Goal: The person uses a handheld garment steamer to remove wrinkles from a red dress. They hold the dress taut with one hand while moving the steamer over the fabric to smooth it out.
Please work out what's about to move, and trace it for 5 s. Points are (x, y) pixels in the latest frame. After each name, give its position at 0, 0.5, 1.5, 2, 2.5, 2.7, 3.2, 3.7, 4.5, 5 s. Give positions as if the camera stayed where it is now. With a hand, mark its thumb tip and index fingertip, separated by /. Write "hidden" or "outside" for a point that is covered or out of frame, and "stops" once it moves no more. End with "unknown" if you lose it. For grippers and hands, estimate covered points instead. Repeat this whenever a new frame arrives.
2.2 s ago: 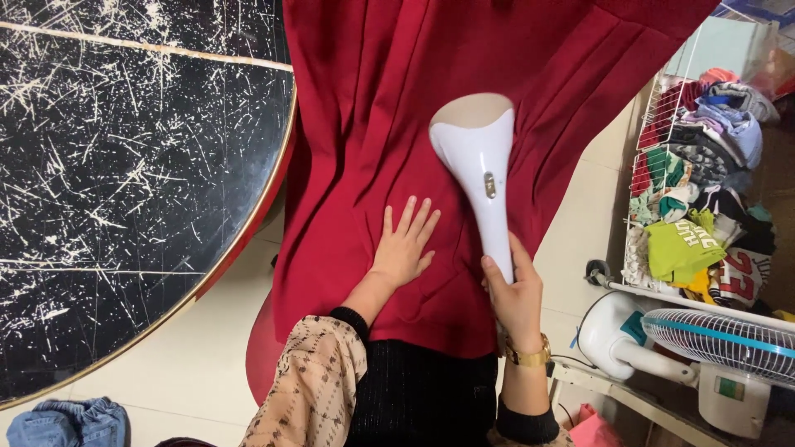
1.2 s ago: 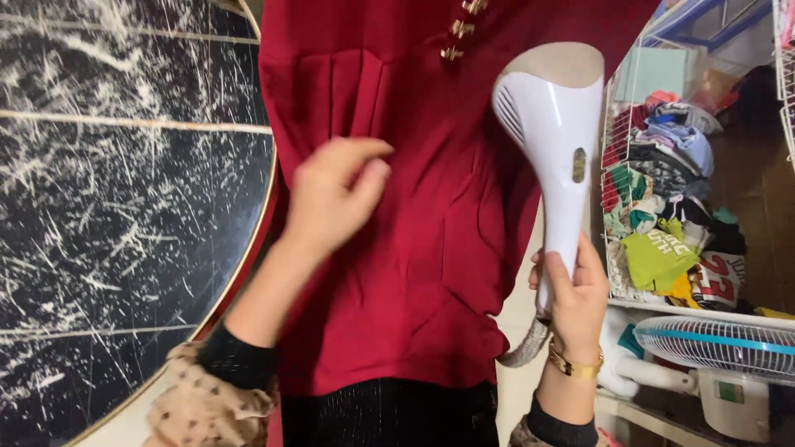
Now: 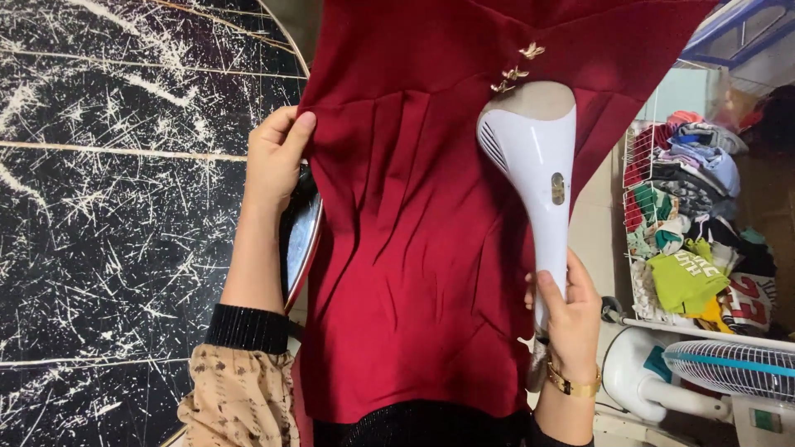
white handheld garment steamer: (542, 174) (453, 214) (440, 218) (533, 191) (424, 184) (448, 166) (399, 170) (435, 147) (472, 93) (385, 117)
left hand: (310, 116)/(317, 118) (302, 114)/(312, 115) (305, 115)/(312, 126) (306, 116)/(310, 132) (317, 120)/(323, 108) (310, 112)/(315, 113) (297, 105)/(306, 104) (295, 102)/(302, 101) (300, 101)/(307, 99) (297, 102)/(303, 94)
right hand: (541, 272)/(549, 245) (485, 299)/(492, 268) (480, 301)/(487, 265) (532, 293)/(544, 263) (462, 285)/(473, 243) (476, 274)/(493, 236) (448, 276)/(458, 230) (460, 262)/(481, 222) (481, 222)/(505, 182) (423, 242)/(445, 194)

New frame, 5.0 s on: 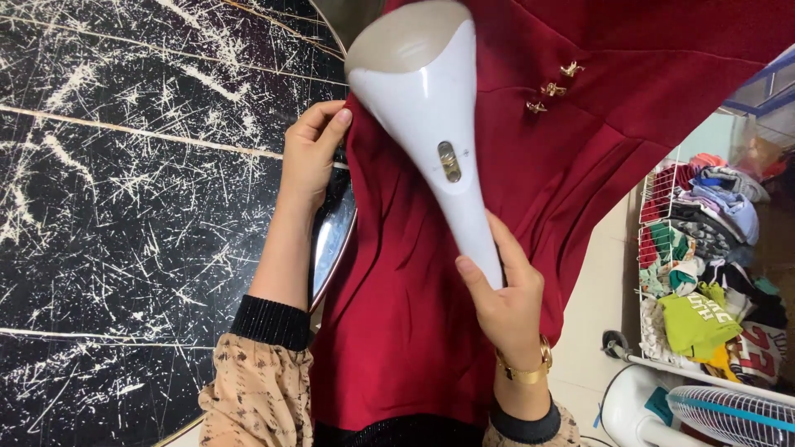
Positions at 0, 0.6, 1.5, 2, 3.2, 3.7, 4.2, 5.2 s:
white handheld garment steamer: (435, 133) (448, 123) (443, 211) (469, 169) (515, 209) (586, 181) (594, 214) (615, 215)
right hand: (458, 258)/(484, 213) (470, 249)/(497, 205) (472, 305)/(487, 267) (488, 276)/(508, 239) (522, 299)/(542, 273) (573, 281)/(601, 253) (579, 300)/(599, 280) (608, 300)/(624, 277)

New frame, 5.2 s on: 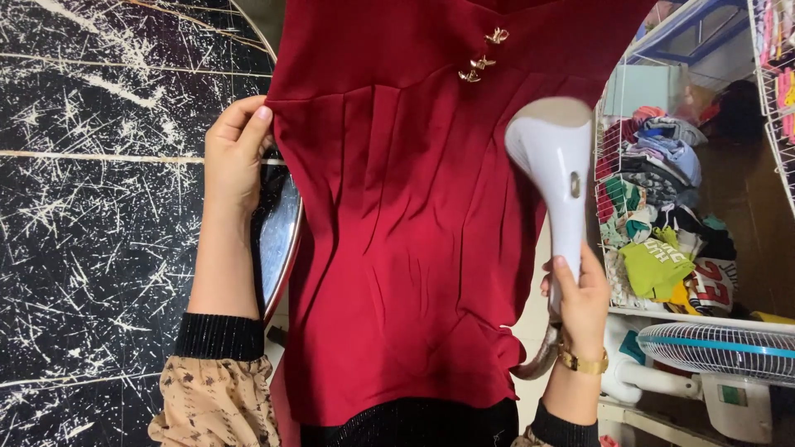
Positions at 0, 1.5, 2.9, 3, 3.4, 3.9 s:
white handheld garment steamer: (559, 176) (491, 230) (480, 239) (484, 226) (511, 172) (450, 231)
right hand: (562, 259)/(574, 235) (509, 306)/(516, 282) (506, 315)/(512, 288) (507, 304)/(514, 279) (522, 265)/(531, 239) (481, 307)/(487, 278)

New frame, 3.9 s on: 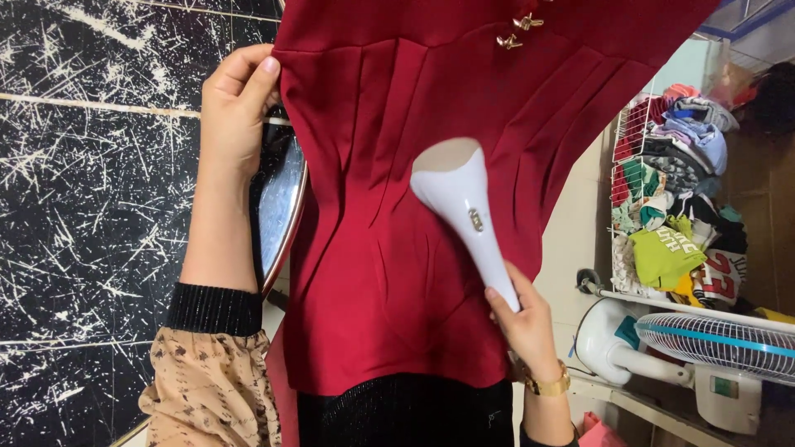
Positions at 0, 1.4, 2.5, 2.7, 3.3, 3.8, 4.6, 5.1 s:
white handheld garment steamer: (462, 209) (449, 199) (525, 145) (489, 164) (457, 204) (535, 138) (445, 210) (528, 141)
right hand: (489, 291)/(497, 261) (479, 285)/(487, 253) (530, 247)/(542, 218) (507, 261)/(518, 229) (486, 289)/(494, 257) (535, 244)/(546, 216) (474, 291)/(481, 261) (529, 243)/(540, 216)

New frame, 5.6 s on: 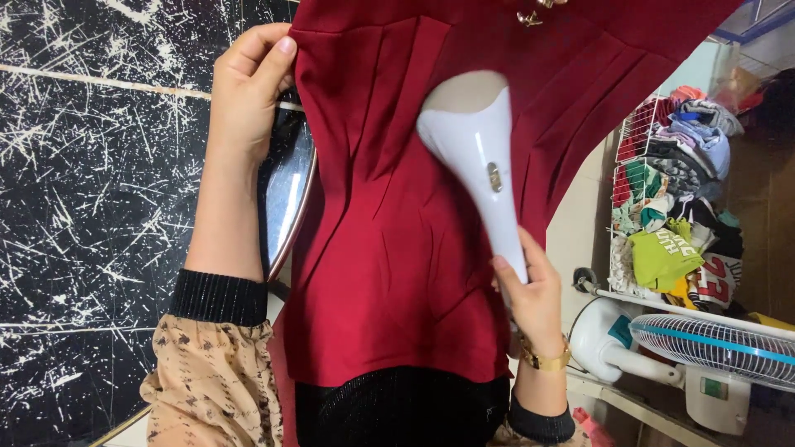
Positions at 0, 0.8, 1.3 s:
white handheld garment steamer: (479, 160) (515, 167) (586, 137)
right hand: (497, 259)/(510, 226) (524, 262)/(533, 234) (566, 240)/(581, 213)

